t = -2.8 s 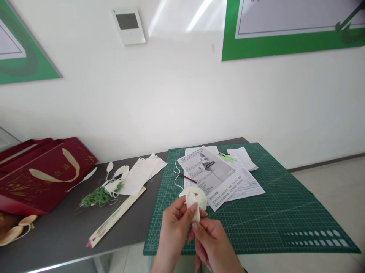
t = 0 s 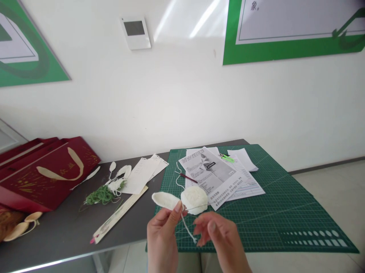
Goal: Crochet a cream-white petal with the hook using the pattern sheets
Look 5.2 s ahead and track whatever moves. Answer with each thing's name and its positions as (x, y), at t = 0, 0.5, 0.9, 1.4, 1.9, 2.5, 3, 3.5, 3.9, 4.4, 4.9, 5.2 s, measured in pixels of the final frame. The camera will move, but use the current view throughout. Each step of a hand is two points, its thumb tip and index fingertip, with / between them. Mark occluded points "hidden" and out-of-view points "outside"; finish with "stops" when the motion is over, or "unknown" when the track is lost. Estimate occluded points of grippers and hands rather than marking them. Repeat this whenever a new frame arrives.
cream-white crocheted petal: (167, 200) (177, 205) (178, 209) (167, 206) (167, 202) (169, 205) (178, 208) (175, 206) (160, 207) (170, 204) (170, 209) (176, 210)
left hand: (182, 205)/(183, 210) (189, 210)/(187, 212) (199, 215)/(198, 221) (191, 205)/(188, 208) (184, 201)/(185, 206) (188, 205)/(192, 214) (196, 211)/(199, 223) (189, 206)/(186, 228) (178, 202)/(180, 216) (184, 203)/(186, 214) (187, 206)/(189, 219) (191, 205)/(191, 214)
right hand: (206, 220)/(194, 224) (204, 224)/(199, 221) (209, 207)/(209, 214) (208, 219)/(203, 204) (215, 236)/(206, 242) (213, 207)/(214, 223) (199, 186)/(199, 197) (187, 209)/(182, 214) (196, 250)/(186, 242) (191, 227)/(189, 238) (187, 244)/(176, 248) (192, 250)/(186, 261)

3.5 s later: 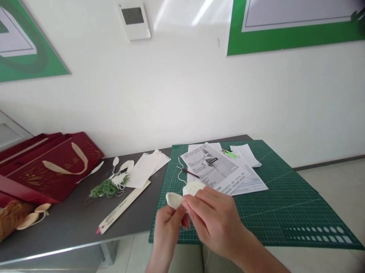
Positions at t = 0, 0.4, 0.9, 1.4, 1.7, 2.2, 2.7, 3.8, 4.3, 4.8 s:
cream-white crocheted petal: (176, 201) (161, 201) (171, 199) (171, 203) (178, 205) (173, 205) (177, 212) (170, 210) (167, 207) (165, 212)
left hand: (190, 201)/(187, 222) (179, 197)/(181, 210) (185, 198)/(187, 209) (188, 200)/(190, 213) (192, 200)/(193, 209) (191, 204)/(194, 212) (195, 212)/(195, 224) (187, 207)/(185, 210) (184, 204)/(187, 210) (185, 209)/(187, 218)
right hand: (188, 204)/(183, 208) (197, 243)/(188, 236) (192, 221)/(190, 231) (188, 238)/(178, 241) (193, 244)/(187, 253) (207, 190)/(202, 190) (208, 188)/(202, 189) (177, 201)/(176, 207) (193, 216)/(188, 219) (192, 219)/(187, 220)

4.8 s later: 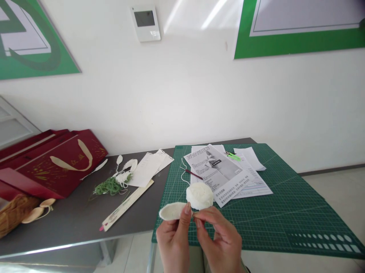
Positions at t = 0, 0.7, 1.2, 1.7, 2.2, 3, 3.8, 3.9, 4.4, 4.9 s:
cream-white crocheted petal: (173, 211) (174, 206) (180, 203) (179, 201) (180, 206) (174, 213) (170, 203) (174, 204) (175, 203) (171, 198)
left hand: (193, 208)/(193, 218) (195, 207)/(194, 219) (198, 206)/(198, 213) (192, 204)/(195, 205) (191, 210)/(192, 213) (197, 214)/(197, 220) (188, 206)/(189, 219) (191, 208)/(190, 218) (192, 206)/(192, 214) (185, 203)/(187, 208)
right hand: (199, 219)/(195, 220) (198, 223)/(197, 222) (204, 225)/(201, 228) (195, 217)/(198, 199) (203, 213)/(196, 218) (202, 206)/(201, 216) (209, 228)/(203, 237) (212, 227)/(205, 232) (208, 224)/(211, 237) (209, 220)/(205, 232)

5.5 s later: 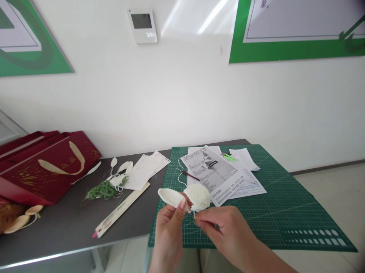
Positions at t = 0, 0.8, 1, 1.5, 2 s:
cream-white crocheted petal: (172, 198) (185, 223) (192, 220) (190, 233) (189, 231)
left hand: (187, 201)/(190, 205) (200, 209)/(200, 202) (203, 228)/(202, 208) (204, 205)/(201, 208) (200, 207)/(199, 208)
right hand: (199, 222)/(205, 241) (202, 207)/(195, 203) (206, 201)/(198, 208) (203, 205)/(200, 224) (212, 226)/(201, 225)

